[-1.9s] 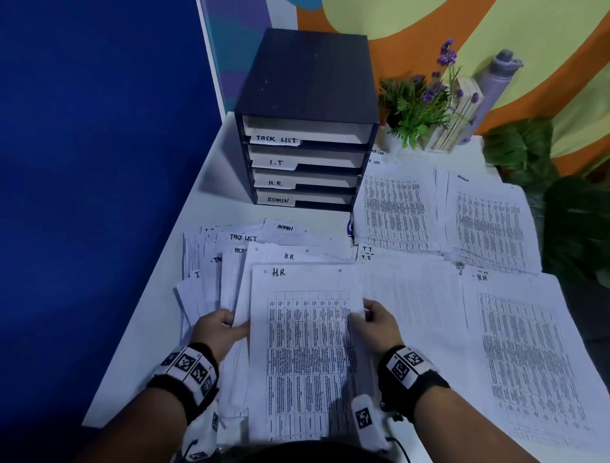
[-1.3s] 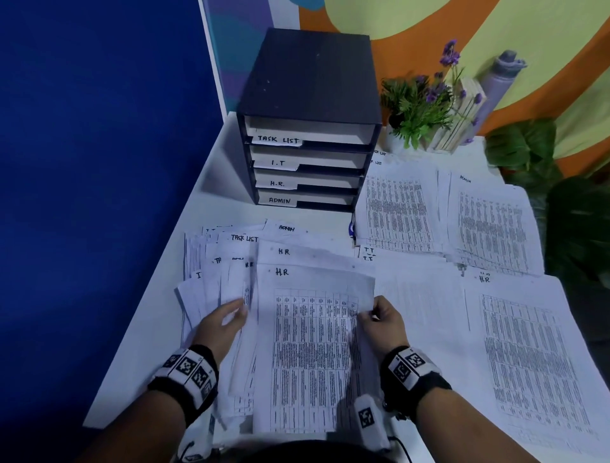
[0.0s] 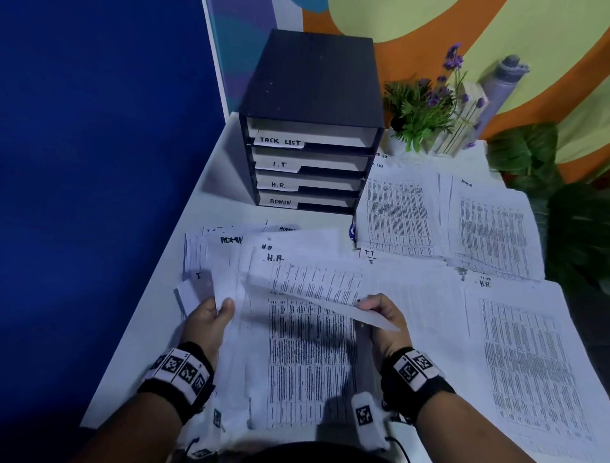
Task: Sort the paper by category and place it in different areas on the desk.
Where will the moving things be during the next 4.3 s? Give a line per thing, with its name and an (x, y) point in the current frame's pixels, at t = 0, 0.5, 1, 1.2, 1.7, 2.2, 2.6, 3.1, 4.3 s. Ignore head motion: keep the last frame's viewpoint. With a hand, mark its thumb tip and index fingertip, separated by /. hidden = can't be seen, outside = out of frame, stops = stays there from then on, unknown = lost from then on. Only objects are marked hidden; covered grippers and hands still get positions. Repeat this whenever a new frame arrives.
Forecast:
printed sheets labeled HR: (310, 339) (313, 359) (305, 365) (307, 366) (302, 371) (296, 365) (308, 342) (305, 345) (355, 249)
printed sheets labeled ADMIN: (229, 272) (239, 263) (255, 256) (250, 257) (248, 263) (227, 283) (224, 281) (218, 274) (271, 201)
left hand: (229, 300)/(236, 296) (234, 315)/(222, 290) (229, 312)/(205, 278) (233, 309)/(228, 281) (223, 297)/(221, 311) (222, 313)/(217, 284) (229, 310)/(238, 299) (242, 308)/(232, 304) (303, 247)/(299, 250)
right hand: (356, 313)/(362, 311) (356, 324)/(365, 293) (350, 324)/(342, 304) (353, 322)/(346, 302) (353, 332)/(353, 328) (340, 318)/(341, 309) (361, 308)/(368, 308) (354, 314)/(355, 309) (404, 286)/(407, 280)

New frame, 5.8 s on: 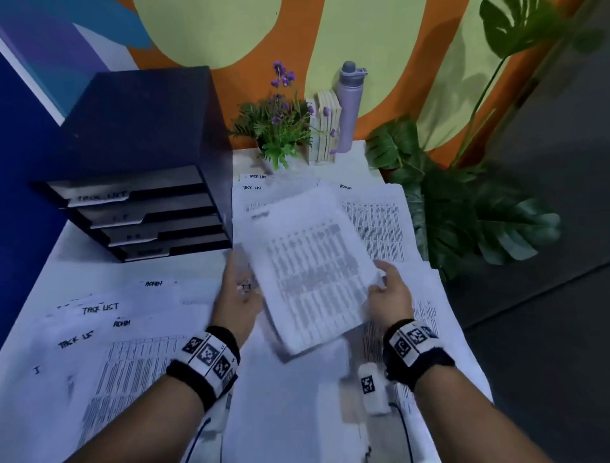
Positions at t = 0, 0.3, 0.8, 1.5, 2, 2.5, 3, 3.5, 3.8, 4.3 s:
printed sheets labeled ADMIN: (310, 269) (374, 219) (375, 228) stops
printed sheet labeled ADMIN: (129, 382) (129, 382) (129, 382) (129, 382) (147, 406) (138, 416) (165, 379) (159, 402) (152, 397) (194, 366)
printed sheet labeled ADMIN: hidden hidden hidden hidden hidden hidden hidden hidden (91, 409) (115, 350)
printed sheet labeled TASK LIST: (69, 368) (69, 368) (69, 368) (69, 368) (69, 368) (69, 368) (95, 392) (84, 389) (78, 380) (84, 330)
left hand: (258, 289)/(238, 251) (289, 339)/(283, 303) (298, 378)/(295, 326) (270, 366)/(266, 324) (103, 407)/(72, 400) (86, 419)/(82, 410) (99, 427)/(38, 414) (81, 435)/(81, 427) (82, 415)/(80, 391) (104, 378)/(102, 362)
right hand: (378, 288)/(372, 262) (422, 251)/(422, 233) (369, 292)/(359, 272) (349, 338)/(341, 320) (202, 384)/(211, 367) (177, 393)/(195, 361) (234, 359)/(225, 362) (227, 378)/(222, 378) (224, 365)/(219, 370) (254, 342)/(263, 346)

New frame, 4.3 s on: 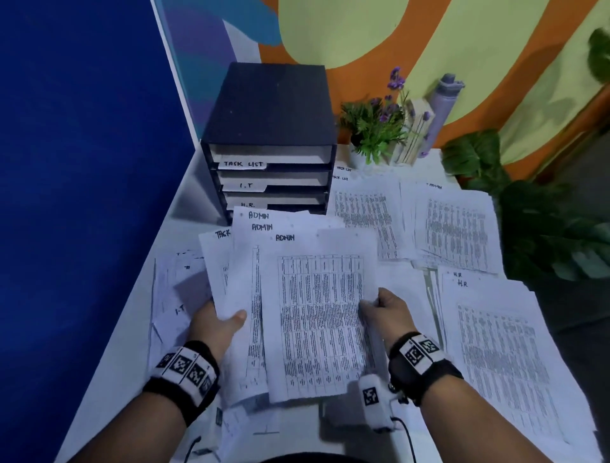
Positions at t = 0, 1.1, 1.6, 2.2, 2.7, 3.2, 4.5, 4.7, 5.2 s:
printed sheet labeled ADMIN: (319, 313) (411, 292) (459, 243) (469, 220) (487, 219) (487, 219) hidden hidden hidden
printed sheet labeled ADMIN: (250, 291) (322, 268) (352, 260) (370, 265) (387, 272) (380, 303) (454, 227) stops
printed sheet labeled TASK LIST: (219, 272) (276, 246) (293, 243) (308, 243) (319, 258) (331, 263) (355, 274) (356, 271) (388, 230)
mostly blank sheet labeled IT: hidden hidden hidden hidden (319, 225) (333, 240) (324, 242) (318, 242) (294, 272)
left hand: (242, 311)/(239, 299) (313, 284)/(305, 278) (335, 276)/(321, 266) (348, 273)/(343, 267) (334, 266)/(329, 259) (339, 273)/(328, 261) (334, 272)/(326, 264) (329, 265)/(318, 263) (257, 280)/(245, 279)
right hand: (363, 304)/(376, 307) (460, 295)/(471, 281) (500, 267)/(475, 256) (486, 233)/(480, 216) (442, 256)/(437, 251) (433, 267)/(427, 266) (487, 251)/(481, 232) (418, 249)/(412, 252) (442, 238)/(433, 231)

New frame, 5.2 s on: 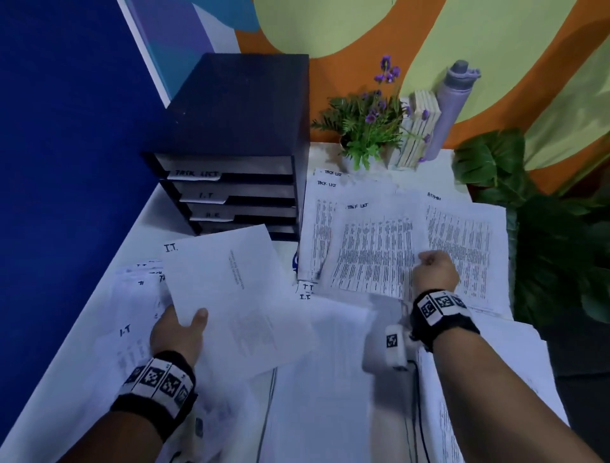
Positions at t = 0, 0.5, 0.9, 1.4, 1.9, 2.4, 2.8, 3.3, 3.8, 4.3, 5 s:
printed sheet labeled TASK LIST: (374, 248) (339, 224) stops
mostly blank sheet labeled IT: (238, 304) (263, 341) (331, 393) (329, 386) (329, 386) (329, 386) (329, 386) (329, 386) (329, 386) (329, 386) hidden
printed sheets labeled IT: (129, 358) (129, 358) (129, 358) (163, 404) (168, 406) (187, 370) (184, 369) (199, 365) (245, 338) (297, 339) (329, 361)
printed sheets labeled TASK LIST: (143, 291) (143, 291) (143, 291) (143, 291) (143, 291) hidden hidden hidden (164, 303) (193, 296) (230, 305)
left hand: (201, 309)/(192, 304) (220, 328)/(219, 319) (221, 338)/(215, 316) (168, 382)/(115, 346) (156, 382)/(129, 346) (134, 377)/(138, 350) (132, 357)/(125, 341) (159, 375)/(160, 343) (182, 347)/(188, 329) (210, 334)/(213, 325) (201, 317)/(201, 318)
right hand: (430, 268)/(421, 257) (326, 282)/(328, 261) (389, 356)/(375, 326) (317, 370)/(325, 335) (243, 367)/(244, 362) (258, 354)/(247, 358) (247, 352)/(243, 342) (253, 355)/(257, 340) (315, 342)/(307, 345) (366, 341)/(373, 352) (400, 350)/(396, 342)

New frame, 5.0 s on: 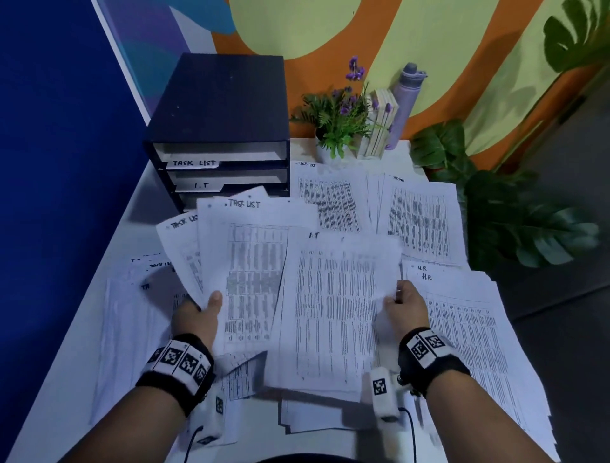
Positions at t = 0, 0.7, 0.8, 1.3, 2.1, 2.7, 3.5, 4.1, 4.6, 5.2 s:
printed sheets labeled TASK LIST: (243, 277) (297, 282) (309, 281) (322, 279) (343, 251) (336, 202) (302, 204) stops
printed sheets labeled TASK LIST: (148, 320) (148, 320) (148, 320) (148, 320) (148, 320) (148, 320) (226, 322) (230, 326) (229, 322) (239, 315)
left hand: (216, 291)/(215, 293) (245, 281)/(243, 284) (247, 281)/(248, 286) (258, 271)/(263, 279) (246, 280)/(234, 263) (187, 336)/(148, 315) (179, 333)/(163, 326) (177, 347)/(159, 329) (157, 351)/(143, 327) (165, 319)/(173, 310)
right hand: (391, 299)/(387, 293) (349, 266)/(346, 265) (359, 269)/(356, 266) (372, 265)/(366, 259) (400, 265)/(390, 248) (387, 215)/(388, 201) (262, 318)/(265, 316) (278, 313)/(284, 299) (292, 312)/(299, 315) (290, 317)/(285, 309)

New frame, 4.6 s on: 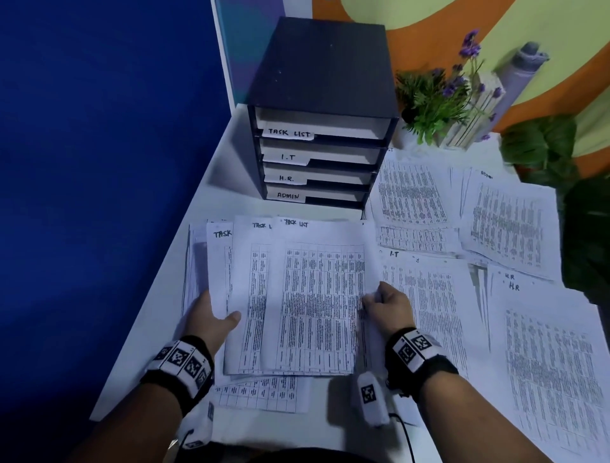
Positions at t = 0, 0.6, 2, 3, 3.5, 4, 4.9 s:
printed sheets labeled TASK LIST: (305, 298) (321, 292) (304, 245) (442, 203) (412, 198) stops
printed sheet labeled TASK LIST: hidden hidden hidden (261, 308) (261, 308) (256, 308) (275, 336)
printed sheet labeled ADMIN: (346, 259) (346, 259) (346, 259) (346, 259) (346, 259) (298, 253) (291, 253)
left hand: (235, 313)/(222, 288) (249, 284)/(255, 277) (264, 253)/(254, 229) (277, 305)/(225, 278) (254, 322)/(212, 287) (250, 331)/(206, 291) (240, 316)/(225, 309)
right hand: (367, 299)/(378, 304) (366, 303)/(363, 294) (346, 266)/(356, 250) (487, 246)/(486, 234) (349, 298)/(348, 298) (330, 290)/(312, 285) (321, 301)/(323, 309)

